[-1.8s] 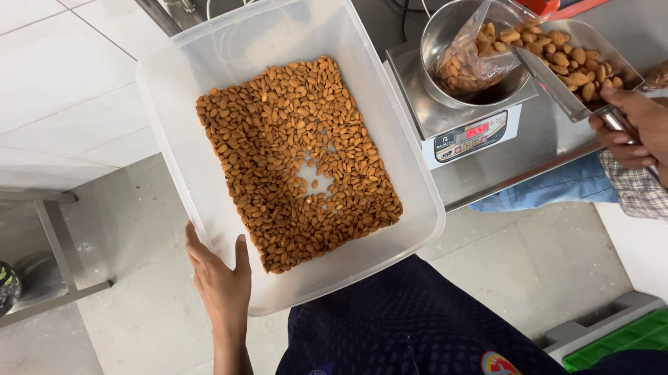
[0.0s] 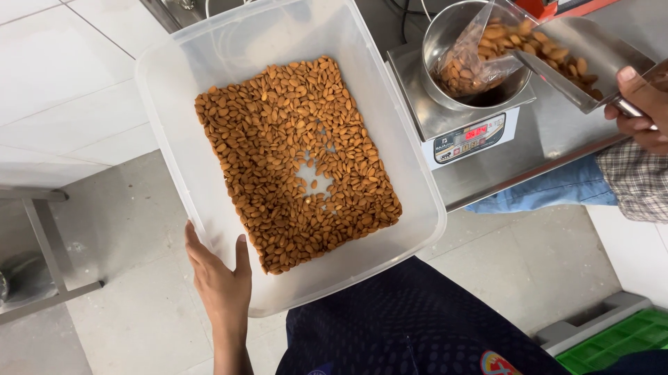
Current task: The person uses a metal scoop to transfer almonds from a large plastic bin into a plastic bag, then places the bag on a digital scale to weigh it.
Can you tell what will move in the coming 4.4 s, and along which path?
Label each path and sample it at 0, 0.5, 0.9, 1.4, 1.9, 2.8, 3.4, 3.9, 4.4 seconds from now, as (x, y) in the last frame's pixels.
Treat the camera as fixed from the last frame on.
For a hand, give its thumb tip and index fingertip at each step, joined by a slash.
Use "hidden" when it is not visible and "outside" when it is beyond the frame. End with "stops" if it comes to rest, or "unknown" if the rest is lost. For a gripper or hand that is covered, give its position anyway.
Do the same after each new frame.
metal scoop: (579, 67) (481, 114) (419, 144) (354, 176) (294, 115) (349, 115) (412, 138) (508, 85) (565, 61)
left hand: (242, 237)/(188, 224) (244, 238)/(187, 225) (244, 237)/(187, 225) (248, 230)/(195, 217) stops

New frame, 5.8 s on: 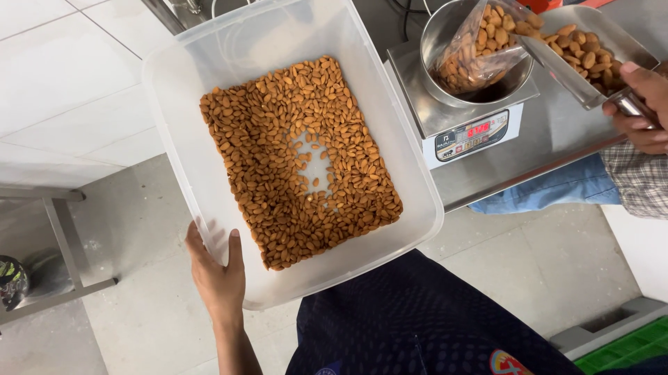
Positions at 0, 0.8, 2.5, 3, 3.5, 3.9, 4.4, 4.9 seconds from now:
metal scoop: (584, 58) (595, 57) hidden hidden (499, 71) (339, 191) (349, 206) (349, 206)
left hand: (235, 234)/(197, 218) (235, 232)/(196, 218) (236, 232)/(197, 218) (237, 231)/(198, 217) (234, 230)/(194, 216) (236, 224)/(186, 207) (431, 59)/(430, 61) (457, 29)/(454, 40)

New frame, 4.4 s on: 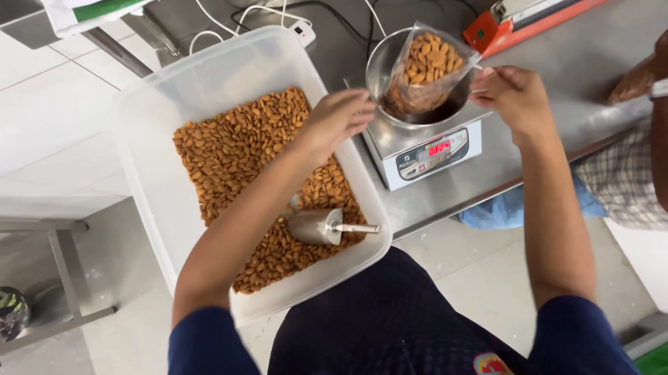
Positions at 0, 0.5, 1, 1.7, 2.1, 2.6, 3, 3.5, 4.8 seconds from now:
metal scoop: (318, 226) (318, 226) (318, 226) (318, 226) (318, 226) (318, 226) (318, 226) (323, 230) (240, 199)
clear plastic bag of almonds: (426, 71) (429, 67) (426, 69) (415, 67) (420, 74) (419, 80) (410, 96) hidden hidden
left hand: (363, 95)/(368, 95) (396, 63)/(396, 73) (406, 50)/(402, 48) (391, 37)/(389, 38) (389, 30)/(389, 22) (401, 32)/(404, 20) (197, 224)/(181, 209) (211, 306)/(164, 297) (178, 302)/(151, 292)
right hand: (486, 70)/(478, 74) (471, 57)/(459, 62) (482, 33)/(477, 35) (462, 39)/(465, 33) (480, 31)/(490, 23) (469, 49)/(463, 22) (349, 264)/(346, 240) (352, 240)/(346, 228) (242, 208)/(251, 226)

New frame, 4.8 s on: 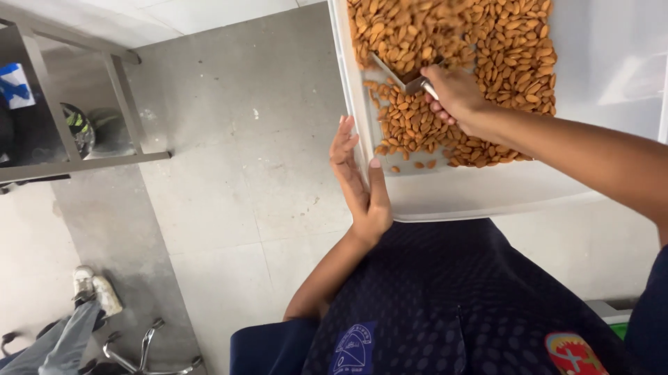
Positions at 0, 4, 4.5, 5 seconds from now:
left hand: (374, 158)/(355, 135) (386, 145)/(350, 116) (389, 147)/(352, 118) (395, 150)/(350, 119)

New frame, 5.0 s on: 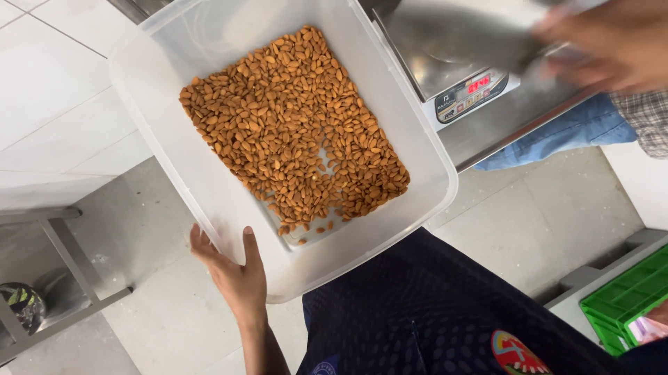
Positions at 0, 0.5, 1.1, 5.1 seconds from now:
metal scoop: hidden (306, 145) (291, 130) hidden
left hand: (248, 230)/(196, 224) (256, 225)/(204, 220) (263, 221)/(207, 217) (258, 233)/(198, 227)

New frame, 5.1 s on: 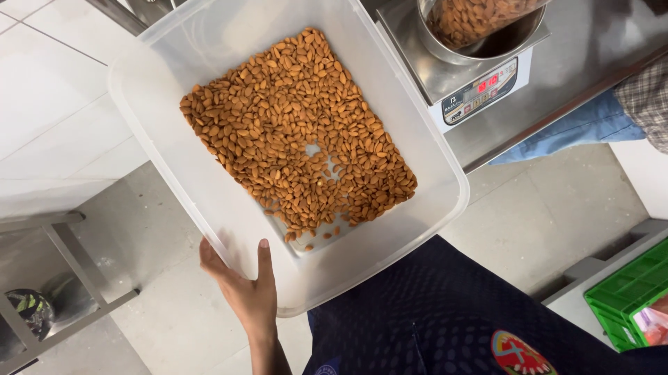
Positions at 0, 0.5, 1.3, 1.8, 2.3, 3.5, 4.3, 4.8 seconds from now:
metal scoop: hidden hidden outside (570, 19) (547, 65) (329, 191) (292, 170) (328, 167)
left hand: (265, 242)/(205, 237) (264, 242)/(204, 236) (260, 239)/(183, 237) (262, 216)/(202, 201) (247, 214)/(206, 203) (235, 215)/(213, 209) (233, 215)/(214, 210) (229, 215)/(205, 209)

